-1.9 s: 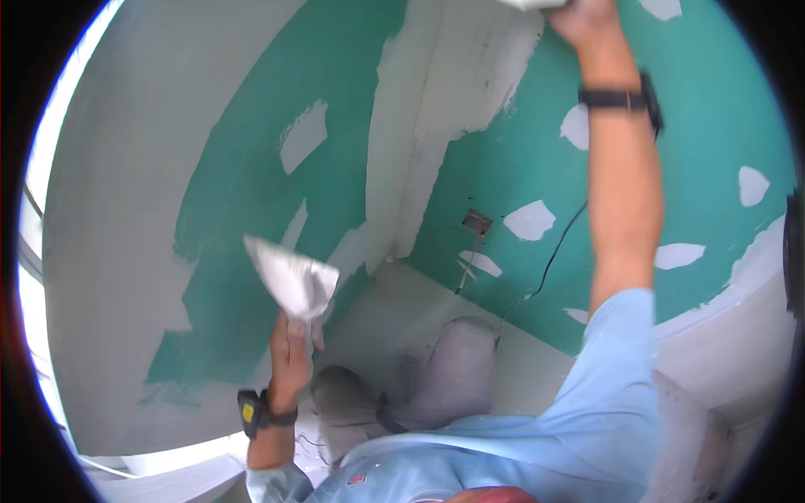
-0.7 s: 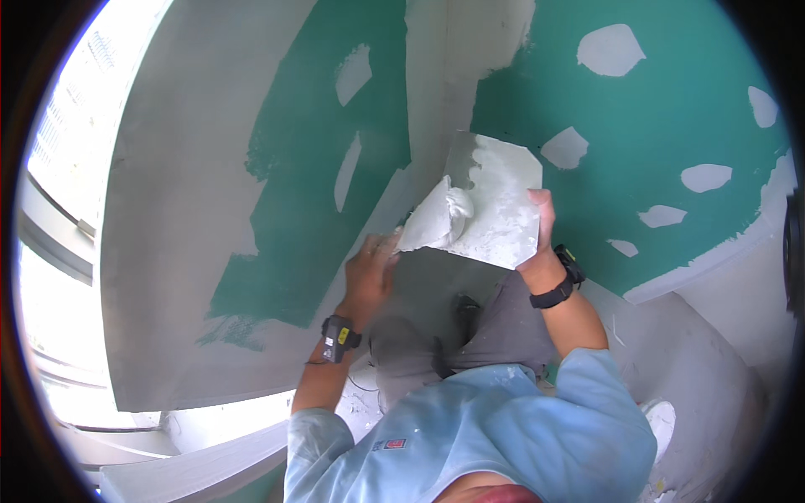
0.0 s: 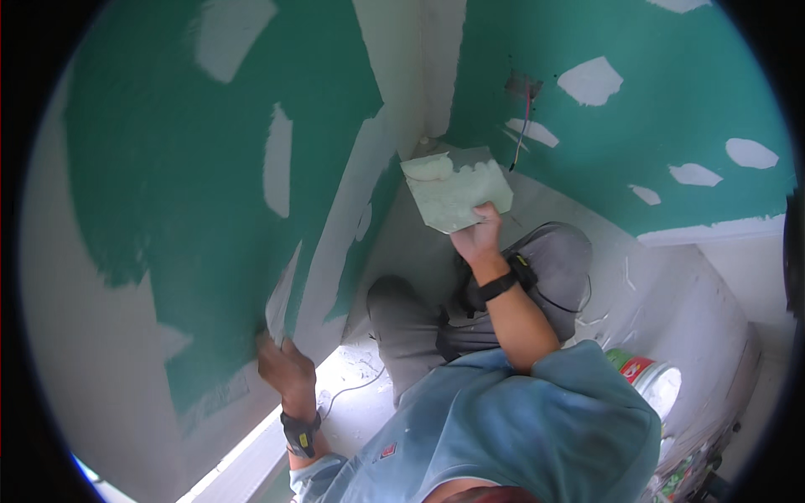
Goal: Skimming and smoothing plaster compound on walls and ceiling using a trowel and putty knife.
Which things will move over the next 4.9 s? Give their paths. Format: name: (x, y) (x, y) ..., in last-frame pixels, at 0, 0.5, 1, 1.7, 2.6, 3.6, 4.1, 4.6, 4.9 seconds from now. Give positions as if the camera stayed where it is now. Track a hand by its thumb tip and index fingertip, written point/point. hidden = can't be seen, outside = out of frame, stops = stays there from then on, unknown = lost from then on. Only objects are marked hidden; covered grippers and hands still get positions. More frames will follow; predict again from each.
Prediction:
putty knife: (280, 302) (274, 412) (297, 404) (327, 318) (314, 309) (283, 407) (317, 379) (333, 289) (334, 278)
wide flat plaster scraper with clipped corners: (457, 189) (454, 175) (453, 152) (471, 50) outside (453, 156) (456, 123) (467, 5) outside
left hand: (286, 337)/(267, 329) (284, 395)/(279, 395) (292, 373)/(284, 371) (313, 321)/(299, 310) (307, 318)/(295, 308) (287, 383)/(277, 377) (302, 354)/(290, 348) (313, 326)/(300, 318) (316, 315)/(301, 305)
right hand: (480, 205)/(466, 172) (450, 183)/(457, 172) (453, 150)/(453, 144) (460, 50)/(465, 48) unknown

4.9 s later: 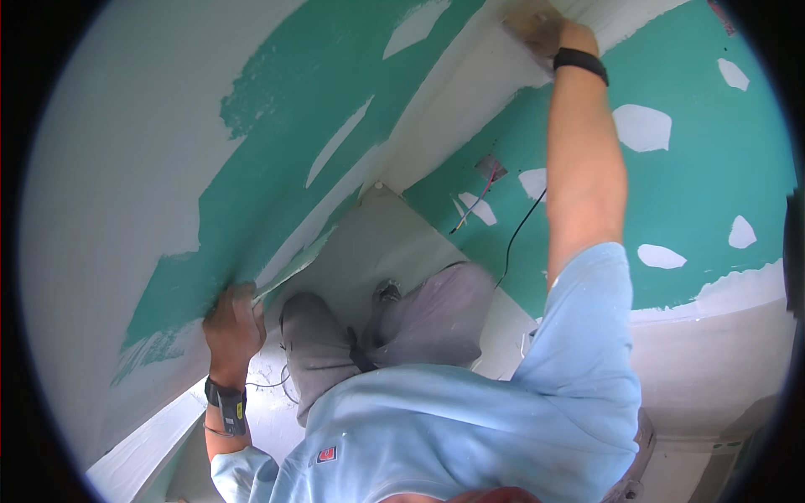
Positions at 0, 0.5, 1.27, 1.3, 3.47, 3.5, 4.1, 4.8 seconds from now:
putty knife: (289, 269) (330, 226) (420, 191) (421, 205) (328, 275) stops
wide flat plaster scraper with clipped corners: (533, 30) (694, 129) (511, 211) (524, 204) (380, 252) stops
bunch of colored electrical wires: (475, 204) (475, 204) hidden hidden (494, 184) (490, 183) (486, 177) (494, 171)
left hand: (256, 301)/(247, 285) (306, 284)/(310, 270) (387, 241)/(397, 258) (385, 247)/(394, 259) (328, 301)/(335, 289) (328, 300)/(335, 288) (329, 303)/(334, 290) (327, 300)/(331, 283)
right hand: (578, 12)/(553, 14) (729, 193)/(708, 120) (492, 265)/(501, 206) (496, 253)/(502, 205) (493, 193)/(508, 191) (495, 194)/(515, 188) (491, 195)/(486, 181) (487, 173)/(500, 178)

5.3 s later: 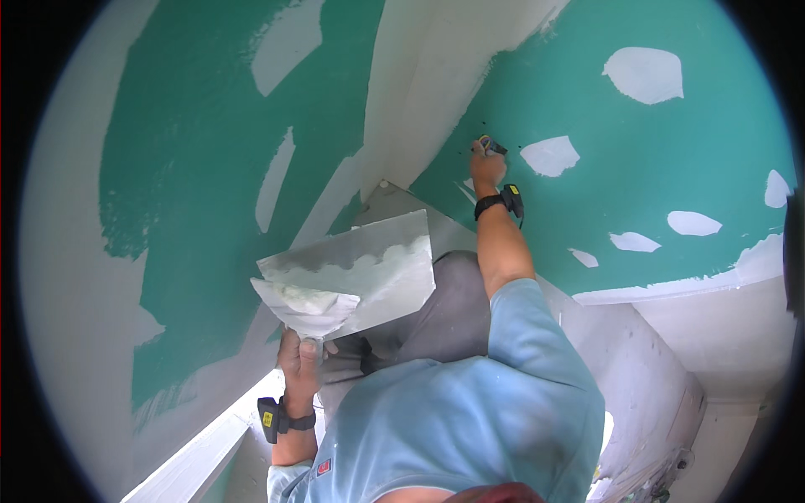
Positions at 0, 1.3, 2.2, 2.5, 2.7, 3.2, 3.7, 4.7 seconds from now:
putty knife: (308, 312) (301, 305) (296, 308) (295, 307) (295, 309) (292, 307) (288, 310) (286, 322)
bunch of colored electrical wires: (485, 142) (469, 143) (482, 143) (485, 151) stops
right hand: (475, 147)/(483, 158) (456, 144)/(472, 155) (470, 144)/(477, 153) (481, 154)/(485, 159) (476, 154)/(473, 160) (479, 151)/(470, 153) (475, 148)/(466, 151) (473, 142)/(463, 149)

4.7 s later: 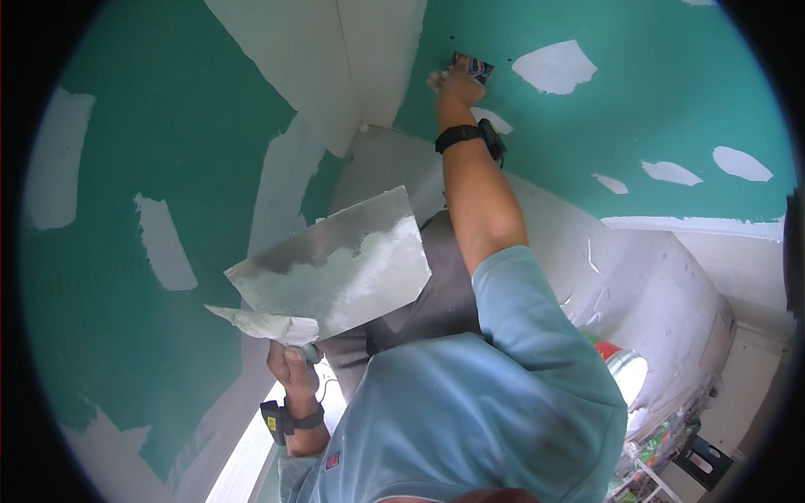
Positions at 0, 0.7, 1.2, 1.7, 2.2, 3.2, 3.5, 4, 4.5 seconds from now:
putty knife: (274, 328) (272, 323) (272, 327) (250, 339) (249, 332) (288, 308) (296, 280) (290, 184) hidden
wide flat plaster scraper with clipped corners: (336, 264) (334, 261) (334, 264) (339, 273) (341, 270) (348, 257) (348, 240) (451, 138) (769, 133)
left hand: (287, 355)/(299, 322) (287, 351)/(301, 322) (288, 353)/(303, 326) (290, 354)/(299, 336) (293, 340)/(301, 332) (295, 342)/(313, 310) (299, 324)/(318, 295) (274, 290)/(339, 226) unknown
right hand: (463, 58)/(452, 68) (463, 58)/(452, 62) (470, 68)/(458, 73) (472, 63)/(461, 73) (467, 58)/(450, 61) (471, 70)/(464, 78) (463, 138)/(458, 136) (448, 238)/(419, 215) (775, 336)/(742, 128)

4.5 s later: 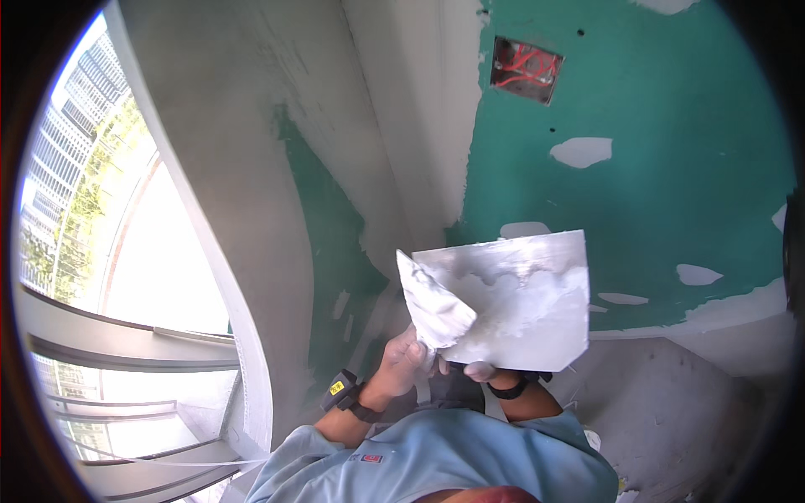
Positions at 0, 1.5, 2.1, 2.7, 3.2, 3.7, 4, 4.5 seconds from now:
putty knife: (434, 312) outside hidden outside outside outside outside outside
wide flat plaster scraper with clipped corners: (513, 302) outside hidden hidden hidden hidden hidden hidden
left hand: (413, 345)/(445, 337) outside unknown
right hand: (462, 361)/(468, 311) outside unknown

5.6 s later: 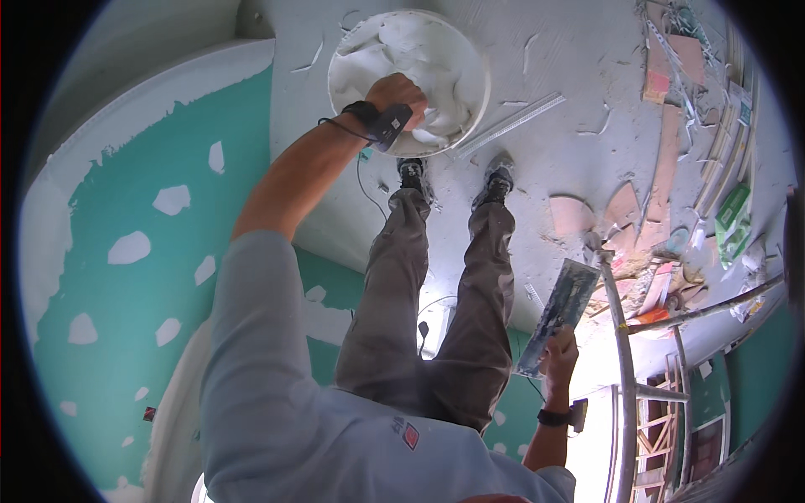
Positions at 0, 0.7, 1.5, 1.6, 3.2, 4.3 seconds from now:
putty knife: (428, 118) (374, 147) outside outside (217, 375) (164, 332)
long steel trowel with wooden handle: (558, 318) (611, 292) outside outside outside hidden
left hand: (411, 105)/(402, 105) (304, 163)/(301, 156) outside outside (233, 384)/(232, 374) (180, 344)/(181, 332)
right hand: (552, 337)/(557, 330) (589, 381)/(581, 352) outside/(207, 501) outside/(211, 494) outside unknown

